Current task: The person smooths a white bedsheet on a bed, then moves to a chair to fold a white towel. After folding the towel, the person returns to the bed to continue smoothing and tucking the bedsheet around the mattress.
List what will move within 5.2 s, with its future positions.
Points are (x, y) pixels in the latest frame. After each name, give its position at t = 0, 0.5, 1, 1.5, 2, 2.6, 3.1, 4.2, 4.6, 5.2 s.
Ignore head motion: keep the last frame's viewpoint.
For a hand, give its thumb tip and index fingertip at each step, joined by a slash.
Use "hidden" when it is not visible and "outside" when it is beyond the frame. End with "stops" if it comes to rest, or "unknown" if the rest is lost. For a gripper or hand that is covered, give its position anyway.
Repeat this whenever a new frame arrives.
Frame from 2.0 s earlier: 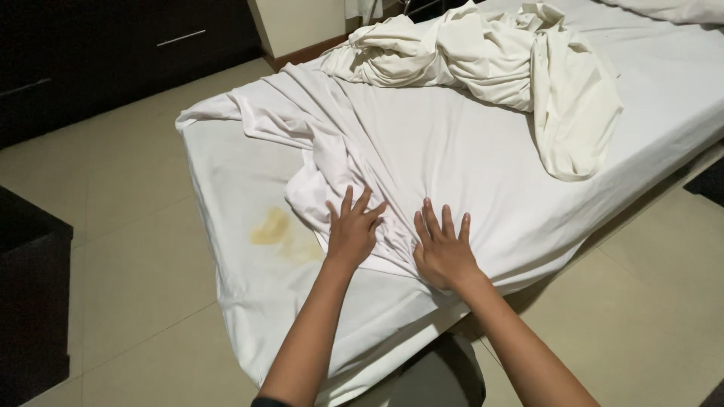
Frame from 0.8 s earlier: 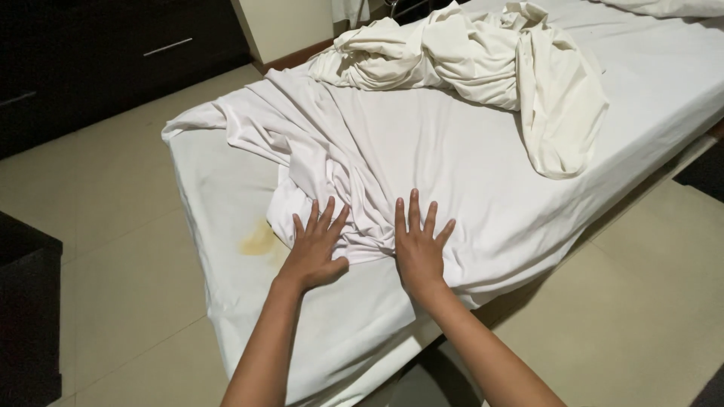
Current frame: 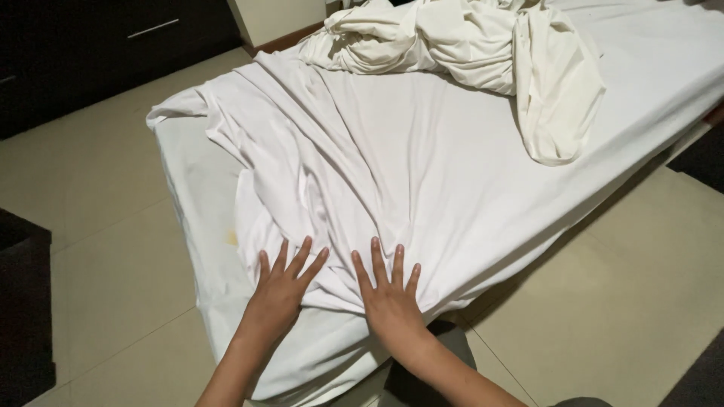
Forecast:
white bedsheet: (430, 147) (424, 144) (428, 147) (441, 120) (418, 104) (401, 98) (387, 156) (362, 171) stops
left hand: (283, 290)/(325, 250) (299, 314)/(319, 252) (324, 251)/(314, 218) (331, 270)/(314, 241) (331, 332)/(334, 281) (307, 291)/(303, 252) (297, 317)/(303, 252) (275, 295)/(288, 256) (256, 346)/(274, 300) (249, 351)/(261, 299)
right hand: (379, 298)/(361, 252) (353, 334)/(351, 256) (366, 256)/(388, 215) (382, 270)/(388, 230) (404, 320)/(403, 259) (338, 282)/(370, 223) (316, 327)/(368, 253) (335, 290)/(348, 238) (336, 323)/(327, 277) (344, 363)/(322, 309)

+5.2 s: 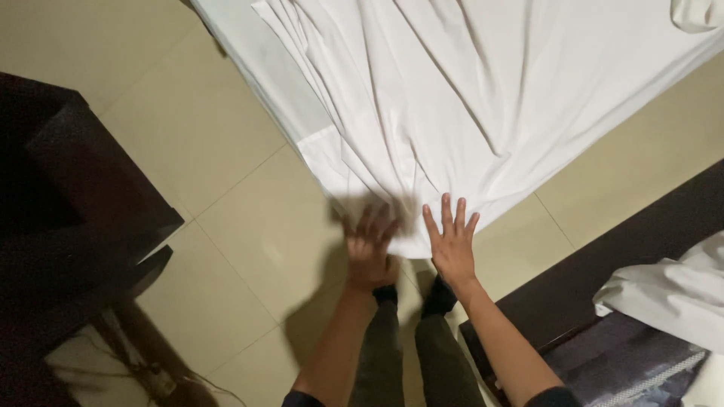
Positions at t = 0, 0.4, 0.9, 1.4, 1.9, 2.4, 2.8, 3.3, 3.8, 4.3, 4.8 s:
white bedsheet: (469, 79) (472, 77) (487, 58) (483, 66) (465, 64) (463, 57) (455, 67) (449, 67) (444, 69) (439, 69) (444, 85)
left hand: (394, 248)/(398, 216) (378, 152)/(393, 116) (394, 124)/(437, 99) (385, 159)/(412, 130) (384, 201)/(396, 174) (380, 199)/(384, 174) (332, 117)/(342, 81) (340, 115)/(369, 84) (334, 143)/(349, 106) (332, 196)/(330, 168) (347, 179)/(379, 151)
right hand: (447, 239)/(430, 207) (439, 226)/(451, 182) (424, 177)/(466, 134) (424, 198)/(441, 156) (434, 224)/(438, 179) (426, 226)/(438, 183) (385, 169)/(423, 119) (371, 170)/(392, 126) (375, 183)/(389, 140) (357, 233)/(393, 182) (401, 227)/(414, 188)

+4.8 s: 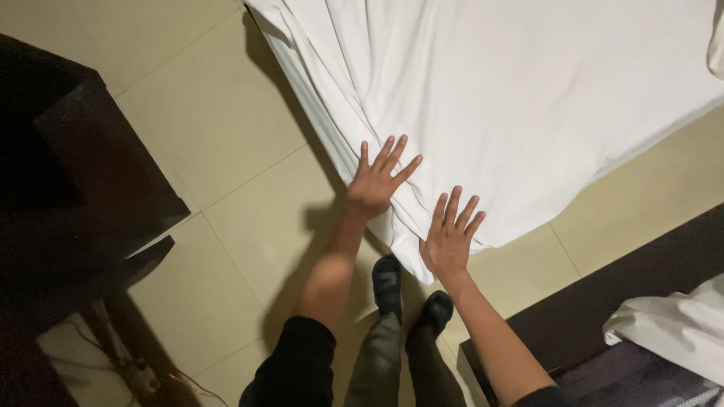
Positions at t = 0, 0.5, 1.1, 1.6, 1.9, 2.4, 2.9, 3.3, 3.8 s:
white bedsheet: (492, 96) (479, 128) (462, 150) (458, 149) (461, 146) (457, 149) (466, 125) (443, 99) (424, 66)
left hand: (383, 179)/(420, 154) (376, 210)/(402, 182) (373, 238)/(377, 212) (417, 210)/(427, 176) (407, 220)/(418, 195) (376, 224)/(383, 197) (354, 171)/(365, 135) (351, 167)/(376, 143) (338, 210)/(334, 177)
right hand: (429, 233)/(448, 194) (422, 253)/(432, 212) (397, 285)/(408, 233) (429, 213)/(459, 182) (426, 239)/(437, 206) (424, 243)/(441, 210) (372, 239)/(410, 190) (382, 222)/(396, 186) (375, 217)/(390, 182)

